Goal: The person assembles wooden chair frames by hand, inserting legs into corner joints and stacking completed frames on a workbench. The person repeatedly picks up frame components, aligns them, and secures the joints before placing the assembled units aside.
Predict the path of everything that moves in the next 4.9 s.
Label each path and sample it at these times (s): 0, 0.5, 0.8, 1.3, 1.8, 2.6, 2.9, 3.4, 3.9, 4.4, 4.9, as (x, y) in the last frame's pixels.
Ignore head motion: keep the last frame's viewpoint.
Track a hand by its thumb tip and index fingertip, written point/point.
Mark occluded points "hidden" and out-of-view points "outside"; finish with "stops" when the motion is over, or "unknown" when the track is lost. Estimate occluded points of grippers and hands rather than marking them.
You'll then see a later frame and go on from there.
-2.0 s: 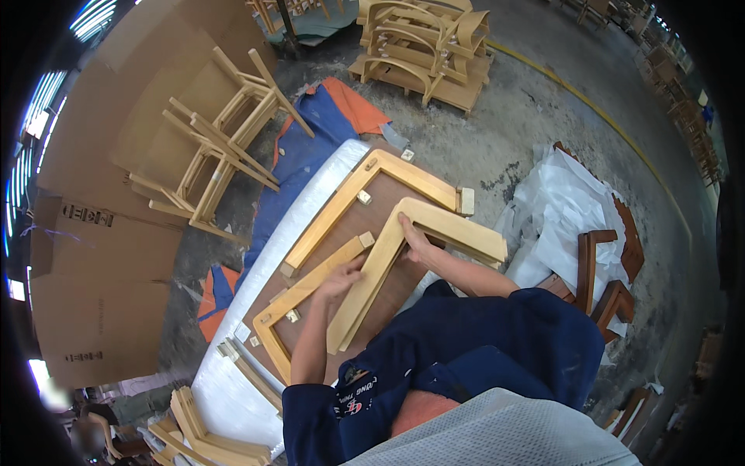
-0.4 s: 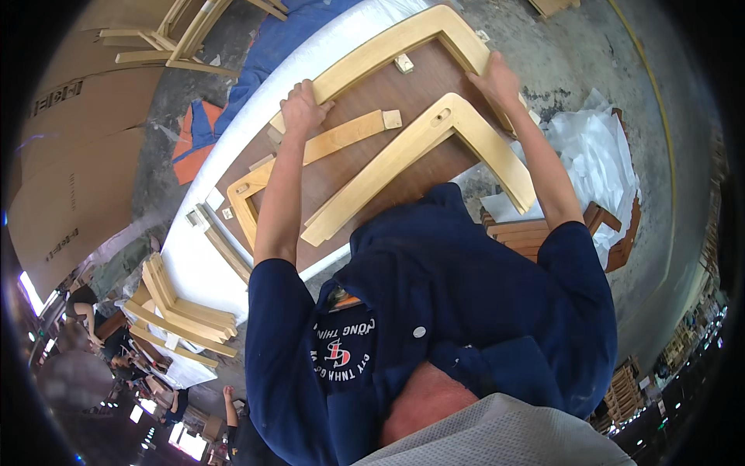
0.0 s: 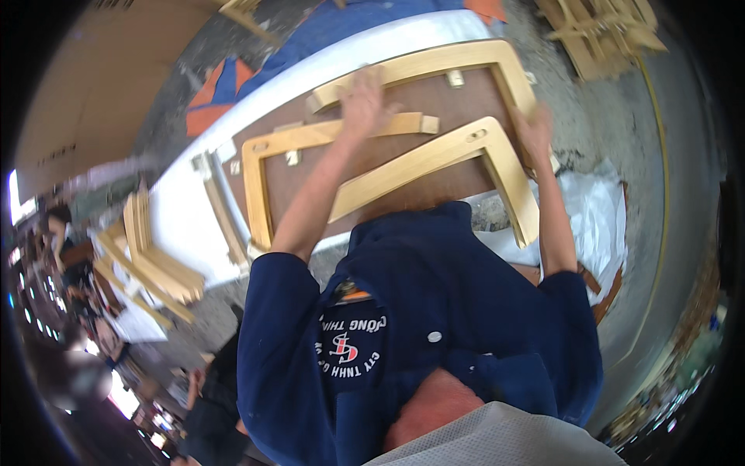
L-shaped light wooden chair frame piece: (466, 55) (412, 98) (412, 98) (412, 98) (412, 98) (412, 98) (412, 98) (412, 98) (412, 98) (412, 98) hidden
L-shaped light wooden chair frame piece: (442, 151) (442, 142) (379, 8) (264, 119) (282, 126) (283, 132) (283, 131) (288, 135) (289, 137) (287, 140) (275, 146)
left hand: (395, 115)/(378, 78) (425, 167)/(409, 143) (394, 105)/(352, 76) (265, 196)/(229, 192) (276, 194)/(245, 192) (275, 186)/(249, 186) (270, 185)/(243, 184) (264, 170)/(238, 167) (269, 185)/(243, 186) (268, 184)/(243, 189) (233, 168)/(220, 161)
right hand: (516, 110)/(543, 103) (457, 209)/(450, 175) (383, 162)/(376, 124) (381, 128)/(374, 99) (372, 124)/(365, 92) (357, 134)/(360, 110) (354, 133)/(356, 107) (357, 134)/(357, 111) (351, 141)/(350, 118) (348, 141)/(347, 120) (345, 138)/(345, 122)

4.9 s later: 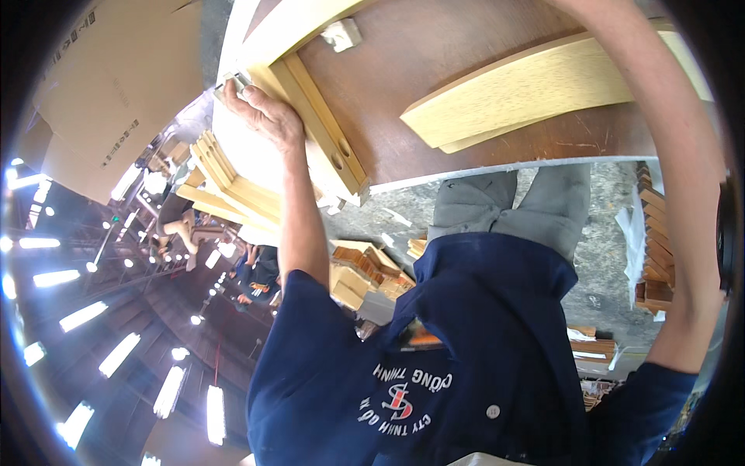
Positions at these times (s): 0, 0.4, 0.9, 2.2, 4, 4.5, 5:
L-shaped light wooden chair frame piece: (291, 26) (309, 11) (317, 15) (263, 9) (280, 96) (274, 85) (295, 93)
left hand: (251, 84)/(237, 79) (313, 126)/(274, 135) (303, 140)/(273, 139) (222, 144)/(226, 133) (291, 106)/(270, 106) (288, 94)/(255, 102) outside

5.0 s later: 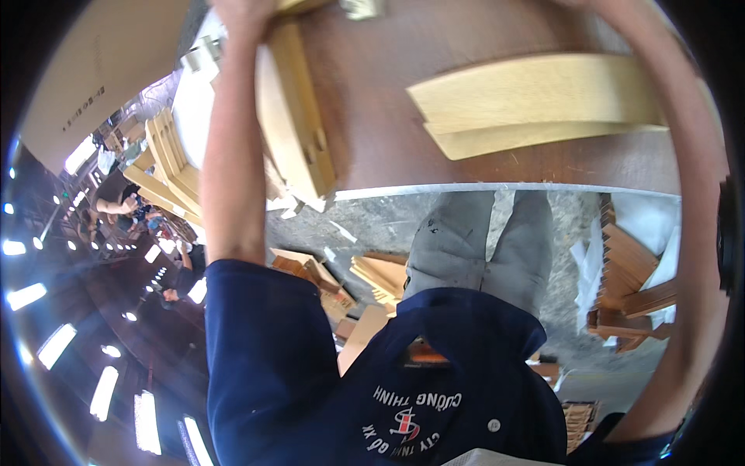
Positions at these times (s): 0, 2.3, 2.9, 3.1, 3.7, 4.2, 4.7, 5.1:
L-shaped light wooden chair frame piece: (279, 76) outside outside outside outside outside outside outside
straight wooden jig bar with taped ends: hidden (243, 123) (141, 273) (93, 309) hidden hidden hidden hidden
left hand: outside (288, 128)/(265, 135) (222, 269)/(209, 212) (194, 281)/(154, 231) unknown

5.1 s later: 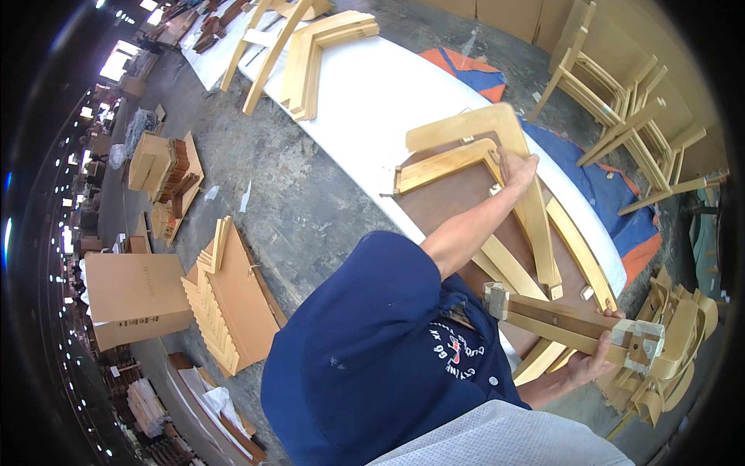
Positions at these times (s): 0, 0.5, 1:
L-shaped light wooden chair frame piece: (573, 340) (588, 265) (562, 240)
L-shaped light wooden chair frame piece: (514, 151) (557, 124) (554, 135)
straight wooden jig bar with taped ends: (567, 319) (553, 256) (529, 232)
left hand: (533, 155)/(506, 148) (590, 75)/(577, 56) (601, 69)/(592, 50)
right hand: (607, 334)/(625, 318) (614, 243)/(616, 200) (582, 210)/(575, 169)

